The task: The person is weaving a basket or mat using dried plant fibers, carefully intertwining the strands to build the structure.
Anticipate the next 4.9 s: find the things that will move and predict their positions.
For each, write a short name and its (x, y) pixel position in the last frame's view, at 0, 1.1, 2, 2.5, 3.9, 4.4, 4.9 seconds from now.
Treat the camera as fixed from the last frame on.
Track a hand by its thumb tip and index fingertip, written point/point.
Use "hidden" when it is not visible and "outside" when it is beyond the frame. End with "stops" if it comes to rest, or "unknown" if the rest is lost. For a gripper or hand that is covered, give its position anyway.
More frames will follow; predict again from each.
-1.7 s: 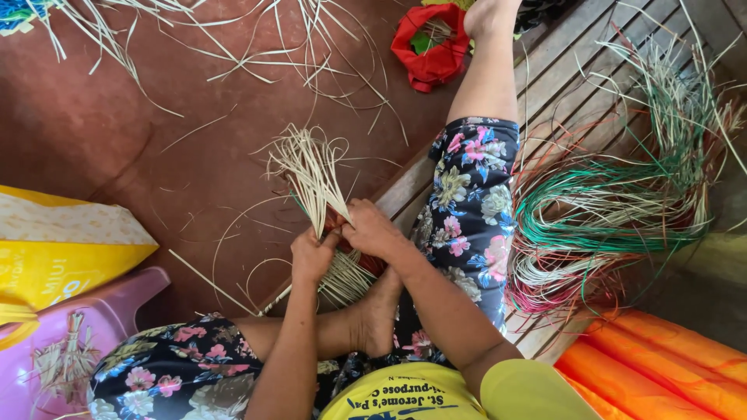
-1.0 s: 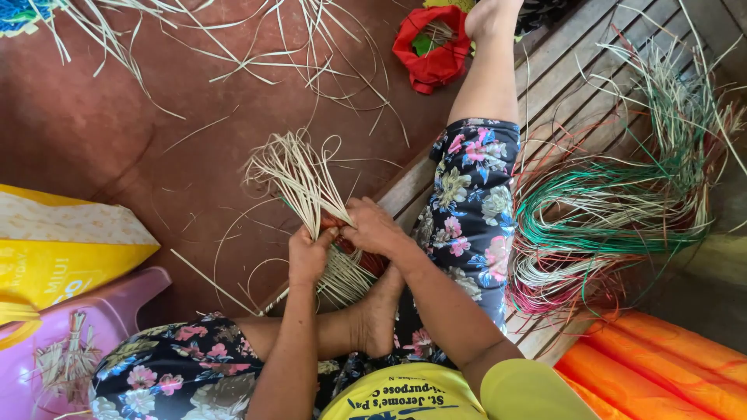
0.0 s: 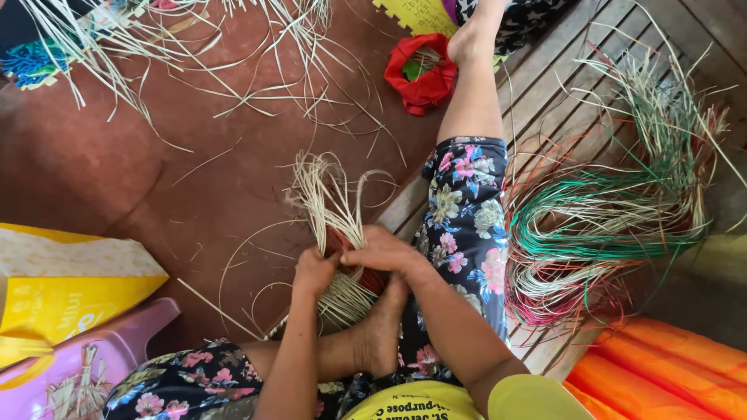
right hand: (344, 264)/(348, 256) (343, 257)/(350, 252) (344, 258)/(351, 253) (343, 253)/(353, 249) (347, 262)/(357, 257) (347, 247)/(352, 244) (349, 256)/(355, 250)

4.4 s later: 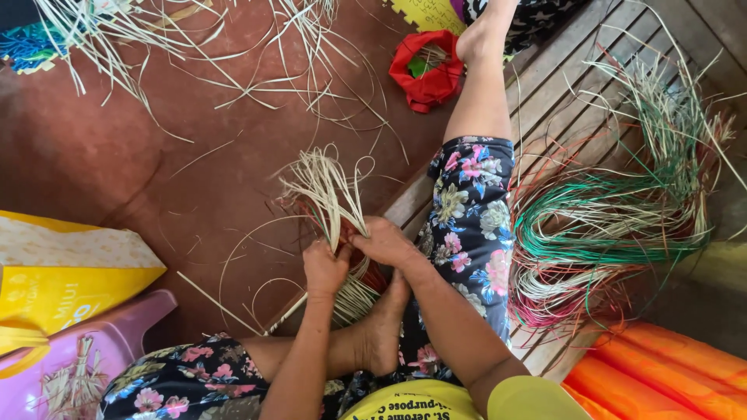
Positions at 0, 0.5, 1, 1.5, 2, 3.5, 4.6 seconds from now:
right hand: (350, 240)/(355, 237) (351, 250)/(357, 244) (351, 241)/(354, 236) (358, 252)/(365, 247) (357, 250)/(366, 248) (350, 242)/(353, 237) (359, 244)/(363, 239)

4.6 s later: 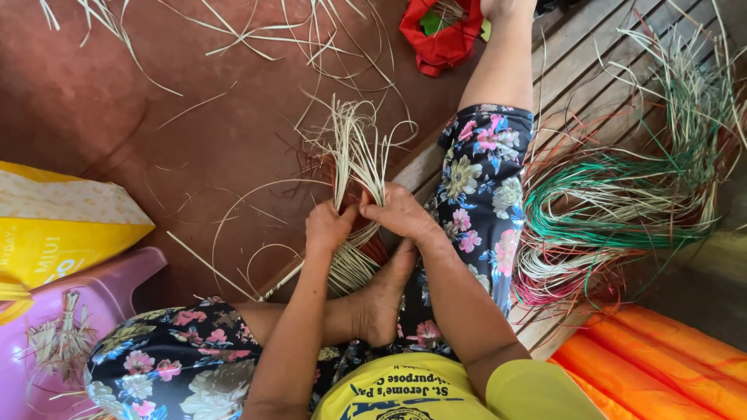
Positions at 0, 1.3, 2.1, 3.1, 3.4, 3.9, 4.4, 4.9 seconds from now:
right hand: (363, 213)/(367, 208) (360, 213)/(363, 208) (351, 201)/(360, 204) (369, 219)/(370, 216) (358, 208)/(360, 205) (357, 207)/(362, 204) (361, 216)/(364, 210) (340, 208)/(340, 195)

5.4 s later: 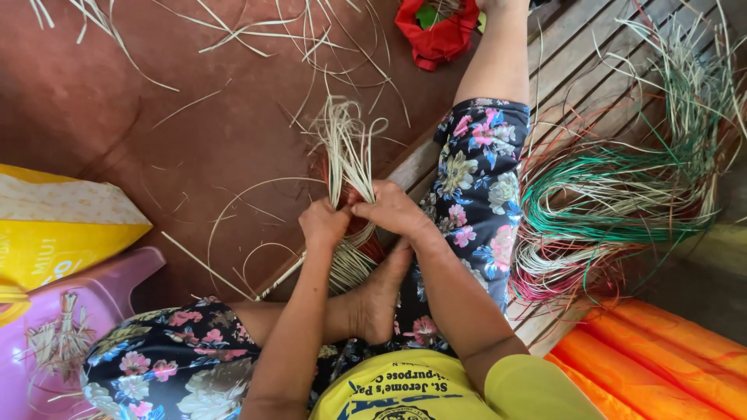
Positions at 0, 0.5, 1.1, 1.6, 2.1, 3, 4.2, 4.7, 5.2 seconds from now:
cream and red fiber weaving: (347, 202) (348, 200) (350, 200) (368, 203) (344, 241) (332, 231) (322, 227) (321, 225) (338, 220)
left hand: (355, 205)/(336, 213) (357, 208)/(339, 216) (352, 199)/(339, 194) (344, 153)/(328, 142) (290, 100)/(281, 77) (133, 45)/(103, 64) (291, 230)/(277, 215) (286, 204)/(259, 183) (385, 246)/(382, 229)
right hand: (353, 210)/(356, 204) (360, 201)/(360, 191) (355, 214)/(358, 209) (402, 263)/(374, 231) (501, 334)/(484, 317) unknown

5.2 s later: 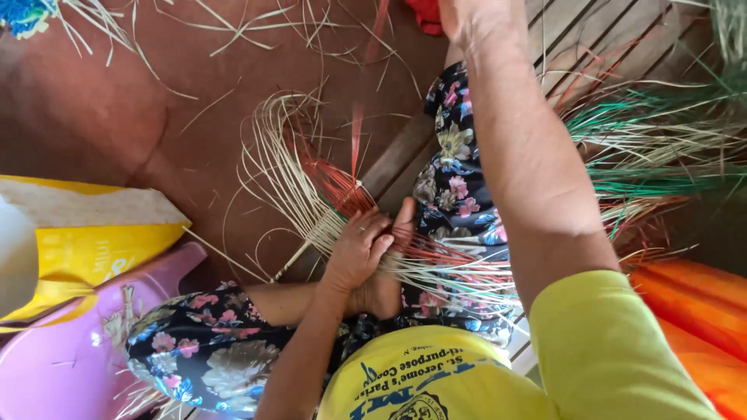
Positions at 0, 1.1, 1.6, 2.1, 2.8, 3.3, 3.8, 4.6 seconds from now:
left hand: (390, 237)/(389, 221) (339, 171)/(336, 177) (337, 161)/(319, 170) (365, 161)/(356, 169) (341, 146)/(317, 175) (344, 171)/(334, 175) (367, 139)/(357, 155) (341, 171)/(336, 172)
right hand: outside (355, 162)/(351, 166) (344, 171)/(341, 178) (345, 178)/(342, 175) (348, 166)/(345, 172) (346, 172)/(341, 175) (340, 166)/(341, 168) (342, 176)/(341, 177)

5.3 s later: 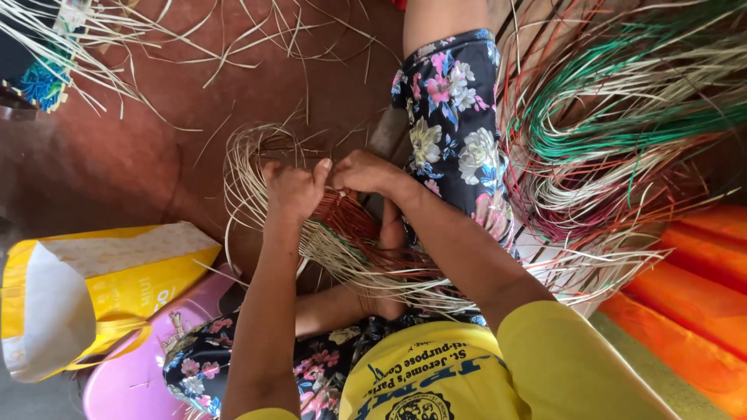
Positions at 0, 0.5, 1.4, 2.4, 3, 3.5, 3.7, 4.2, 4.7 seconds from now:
cream and red fiber weaving: (329, 228) (335, 232) (331, 229) (339, 230) (355, 234) (342, 230) stops
left hand: (329, 163)/(311, 190) (340, 184)/(333, 184) (326, 163)/(310, 179) (131, 296)/(100, 274) (349, 203)/(339, 202) (313, 258)/(312, 257) (317, 258)/(315, 258) (320, 259)/(320, 255) (321, 255)/(323, 250)
right hand: (337, 184)/(338, 189) (344, 188)/(337, 191) (335, 191)/(341, 195) (354, 202)/(338, 178) (352, 194)/(336, 175) (345, 207)/(333, 179) (349, 202)/(337, 174) (354, 195)/(352, 187) (357, 186)/(362, 186)

